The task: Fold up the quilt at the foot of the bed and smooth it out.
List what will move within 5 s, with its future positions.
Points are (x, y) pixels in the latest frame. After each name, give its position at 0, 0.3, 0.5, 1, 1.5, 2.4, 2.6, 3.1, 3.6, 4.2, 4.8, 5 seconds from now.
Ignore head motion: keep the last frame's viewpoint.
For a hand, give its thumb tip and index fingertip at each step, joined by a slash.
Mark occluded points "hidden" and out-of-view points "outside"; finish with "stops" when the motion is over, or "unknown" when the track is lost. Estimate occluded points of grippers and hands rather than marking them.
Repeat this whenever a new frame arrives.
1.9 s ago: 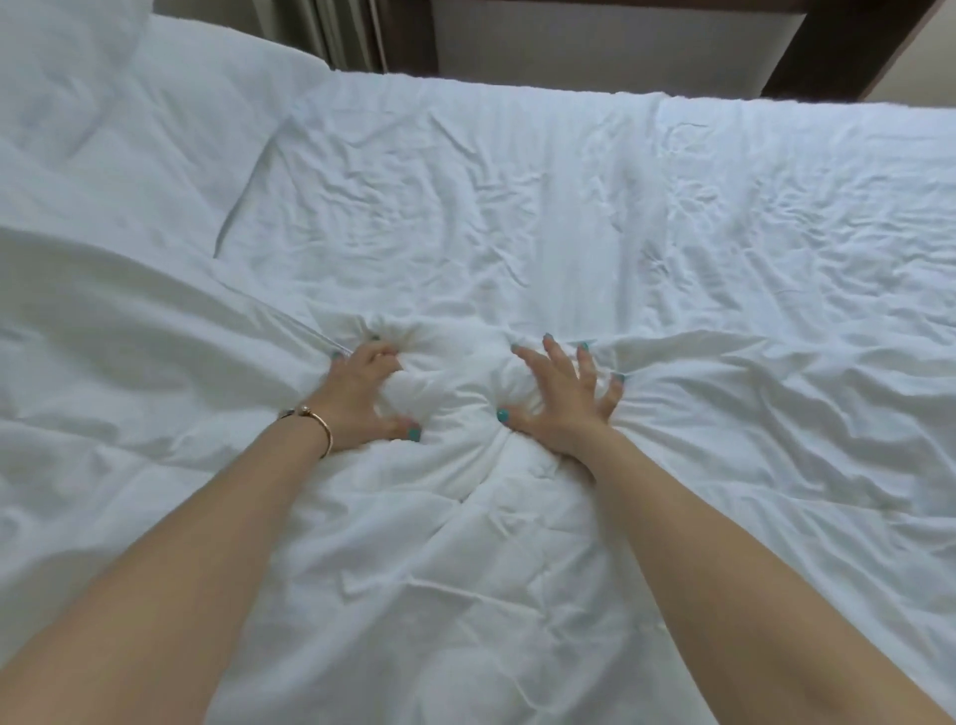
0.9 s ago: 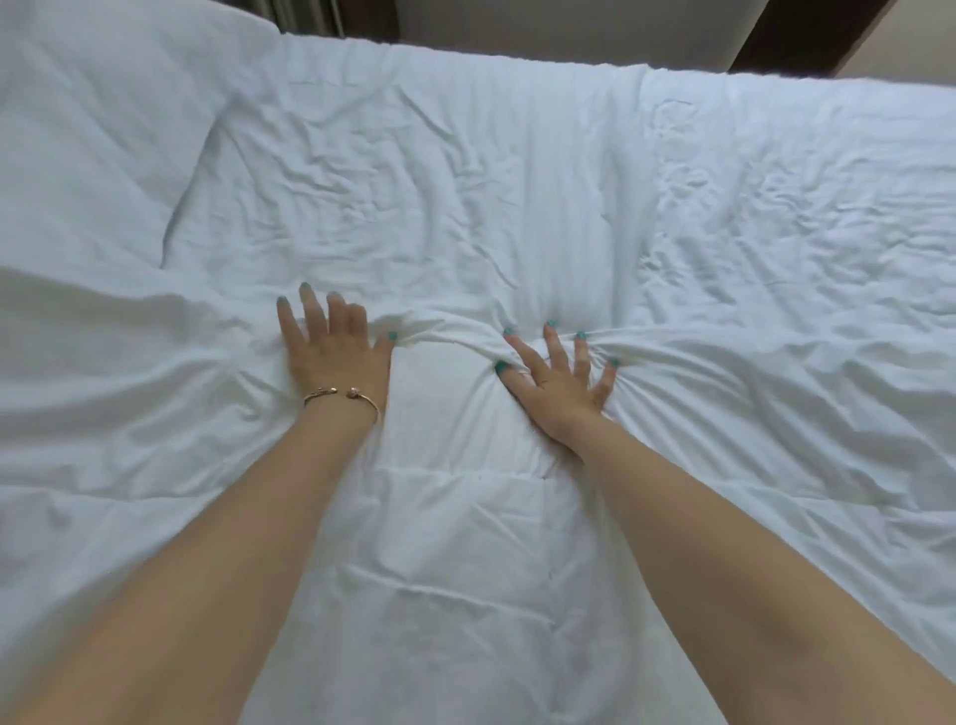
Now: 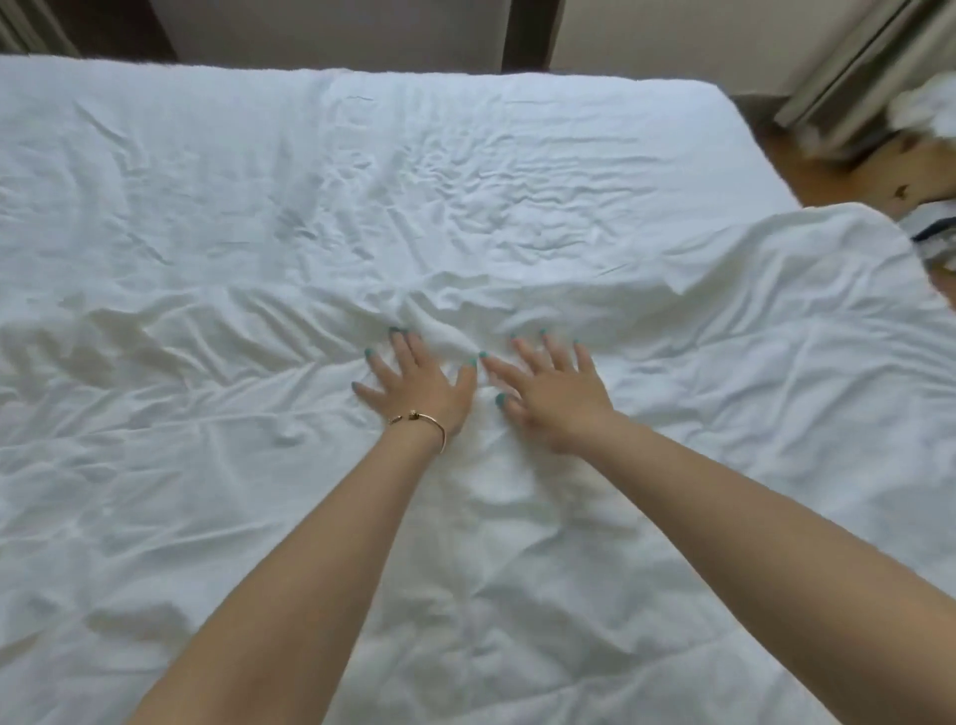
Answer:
white quilt: (478, 508) (578, 468) (578, 453) (577, 423) (547, 411) (514, 465) (541, 456) (695, 442) (785, 418) (778, 398) (790, 385) (784, 385)
left hand: (465, 359)/(409, 328) (571, 306)/(545, 252) (563, 347)/(533, 291) (574, 331)/(549, 298) (577, 302)/(551, 265) (552, 606)/(533, 534) (550, 606)/(532, 538) (742, 481)/(707, 431) (884, 454)/(869, 393) (836, 446)/(828, 389) (827, 450)/(817, 395) (833, 443)/(820, 392)
right hand: (500, 390)/(488, 346) (629, 319)/(644, 225) (611, 351)/(610, 263) (604, 300)/(622, 276) (593, 298)/(596, 269) (551, 561)/(566, 512) (582, 567)/(571, 520) (799, 481)/(794, 434) (879, 458)/(889, 424) (866, 449)/(878, 416) (859, 451)/(877, 417) (858, 449)/(867, 423)

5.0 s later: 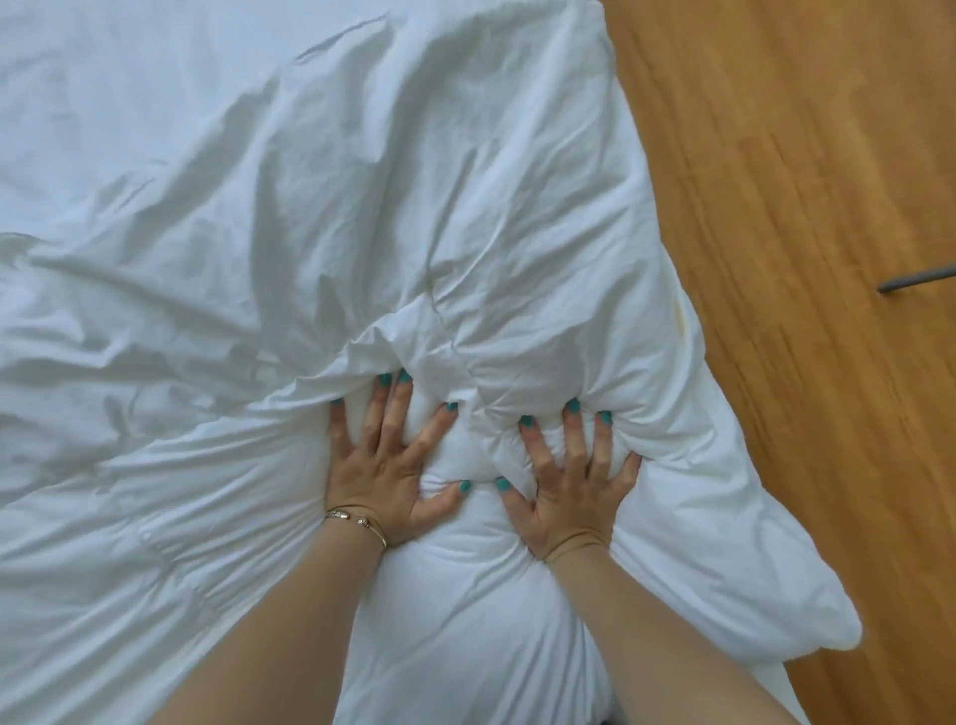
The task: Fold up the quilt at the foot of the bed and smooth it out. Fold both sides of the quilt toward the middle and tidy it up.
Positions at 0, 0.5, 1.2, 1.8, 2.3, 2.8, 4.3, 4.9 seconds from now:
white quilt: (396, 389) (390, 480) (348, 544) outside outside outside outside outside
left hand: (464, 467)/(445, 390) (530, 463)/(455, 400) (537, 481)/(452, 402) outside outside outside outside outside
right hand: (503, 464)/(532, 408) (601, 404)/(663, 294) (671, 406)/(765, 270) outside outside outside outside outside

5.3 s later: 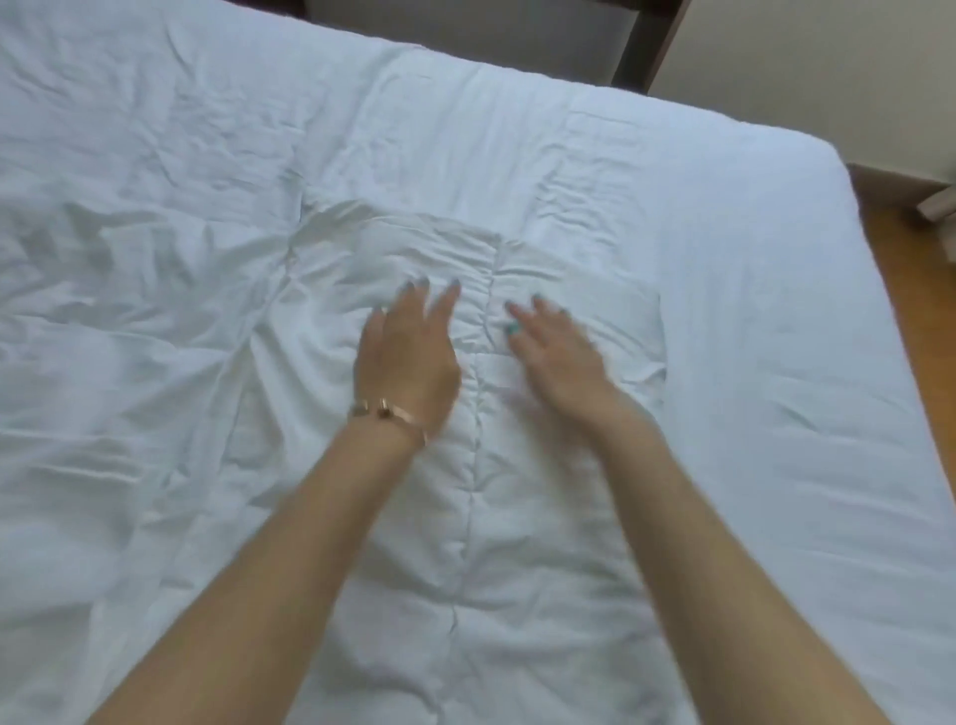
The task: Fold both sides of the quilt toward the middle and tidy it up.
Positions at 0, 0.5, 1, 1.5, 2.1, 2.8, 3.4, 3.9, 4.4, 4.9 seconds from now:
white quilt: (373, 463) (336, 496) (243, 515) (336, 465) (317, 524) (213, 602) (9, 504) (71, 464) (63, 471) (24, 461)
left hand: (438, 328)/(443, 273) (260, 414)/(228, 378) (311, 547)/(287, 473) (316, 527)/(295, 465) (299, 525)/(279, 466) outside/(267, 664) outside/(2, 627) outside/(0, 523) outside outside
right hand: (512, 330)/(509, 299) (629, 456)/(649, 412) (517, 561)/(552, 507) (499, 533)/(531, 487) (512, 570)/(536, 507) outside outside (59, 559)/(97, 503) (66, 564)/(98, 508) (68, 568)/(99, 503)

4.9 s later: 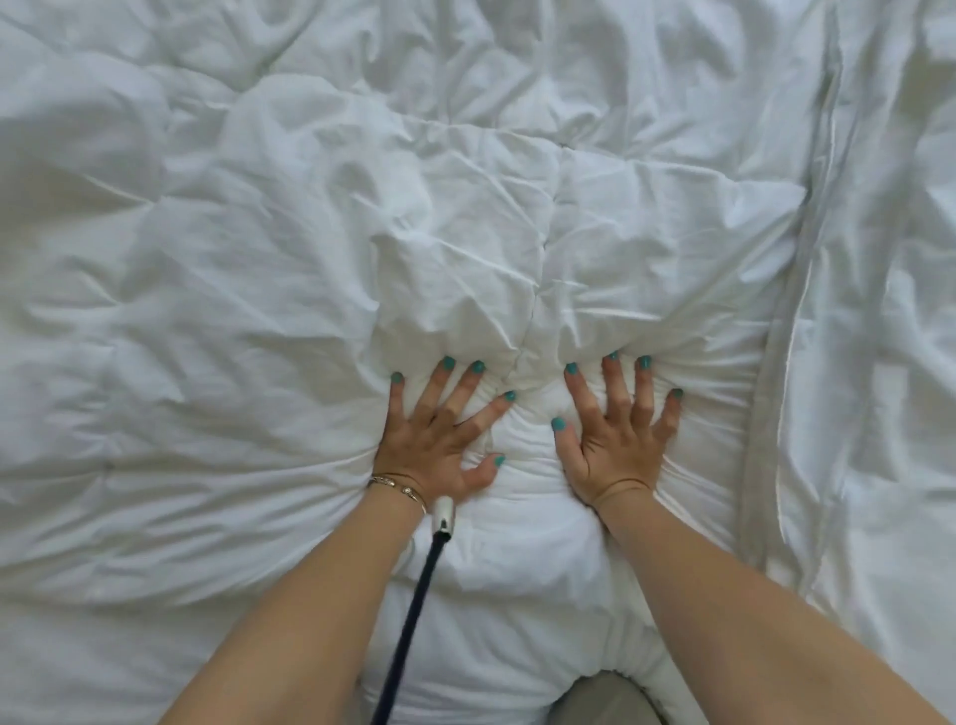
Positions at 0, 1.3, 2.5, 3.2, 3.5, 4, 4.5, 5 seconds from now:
white quilt: (478, 314) outside hidden (726, 398) (754, 379) (762, 376) (584, 285) (529, 209)
left hand: (495, 439)/(504, 380) outside unknown

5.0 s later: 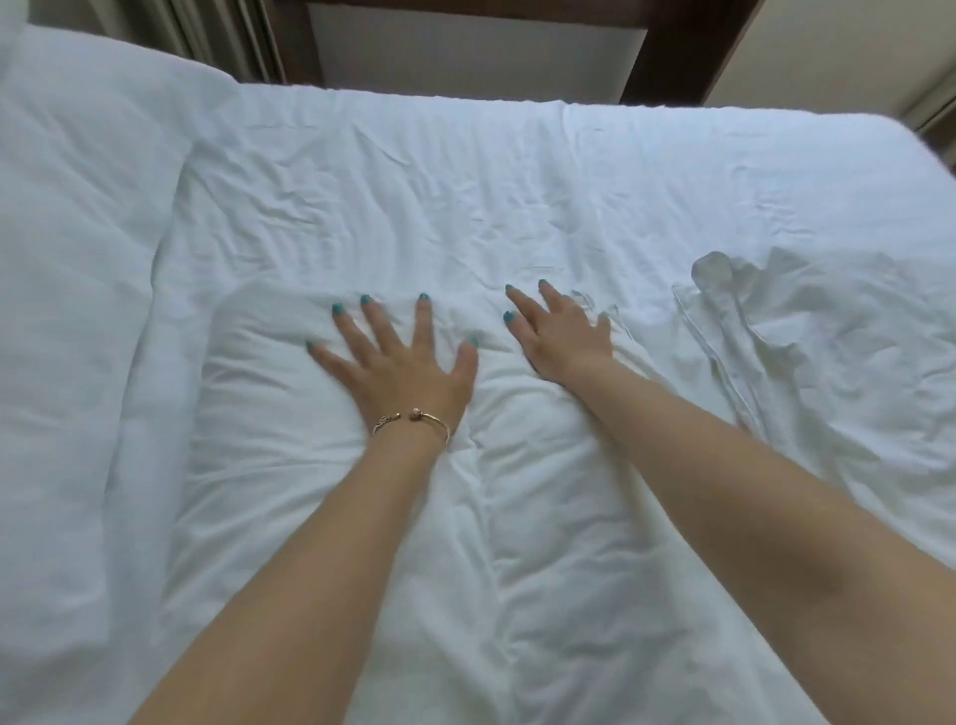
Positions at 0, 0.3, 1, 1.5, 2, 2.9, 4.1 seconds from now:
white quilt: (553, 501) (566, 485) (629, 459) (627, 458) (635, 448) (598, 490) (691, 605)
left hand: (470, 336)/(419, 292) (544, 362)/(518, 319) (572, 296)/(544, 259) (578, 334)/(535, 290) (572, 339)/(529, 297) (431, 373)/(351, 316) outside
right hand: (512, 314)/(510, 289) (580, 299)/(585, 299) (638, 251)/(627, 234) (651, 294)/(625, 288) (627, 272)/(629, 264) (540, 321)/(533, 249) outside

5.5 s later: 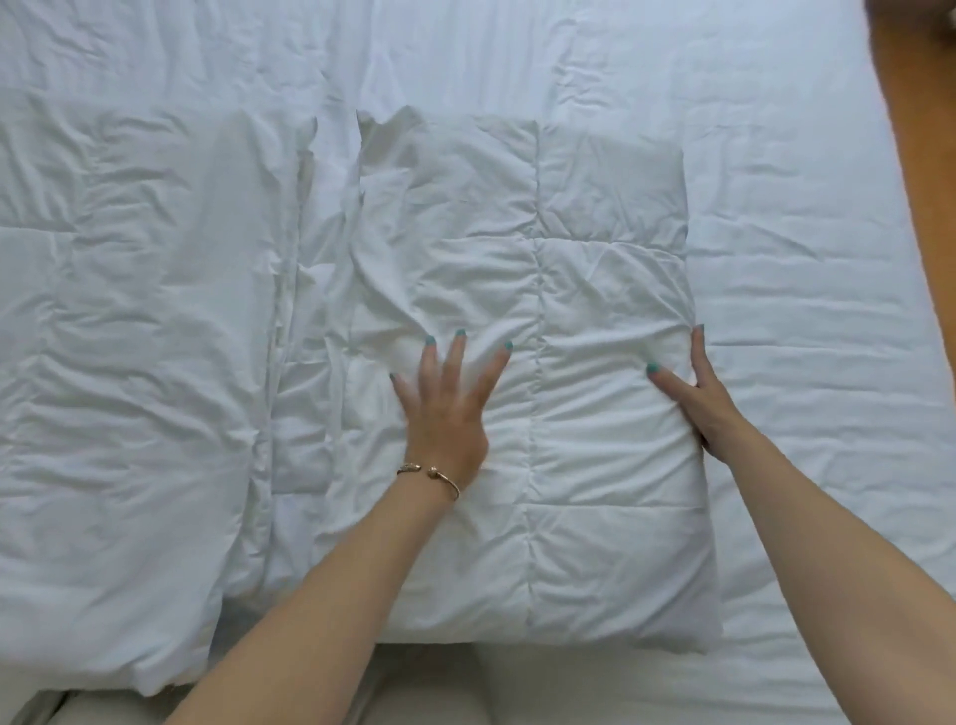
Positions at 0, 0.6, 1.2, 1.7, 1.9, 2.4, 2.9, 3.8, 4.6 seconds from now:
white quilt: (351, 381) (296, 400) outside outside outside outside outside outside (61, 304)
left hand: (464, 406)/(497, 340) (439, 404)/(421, 349) outside outside outside outside outside outside outside
right hand: (646, 362)/(697, 320) (600, 373)/(630, 253) outside outside outside outside outside outside/(77, 539) (41, 122)/(116, 88)

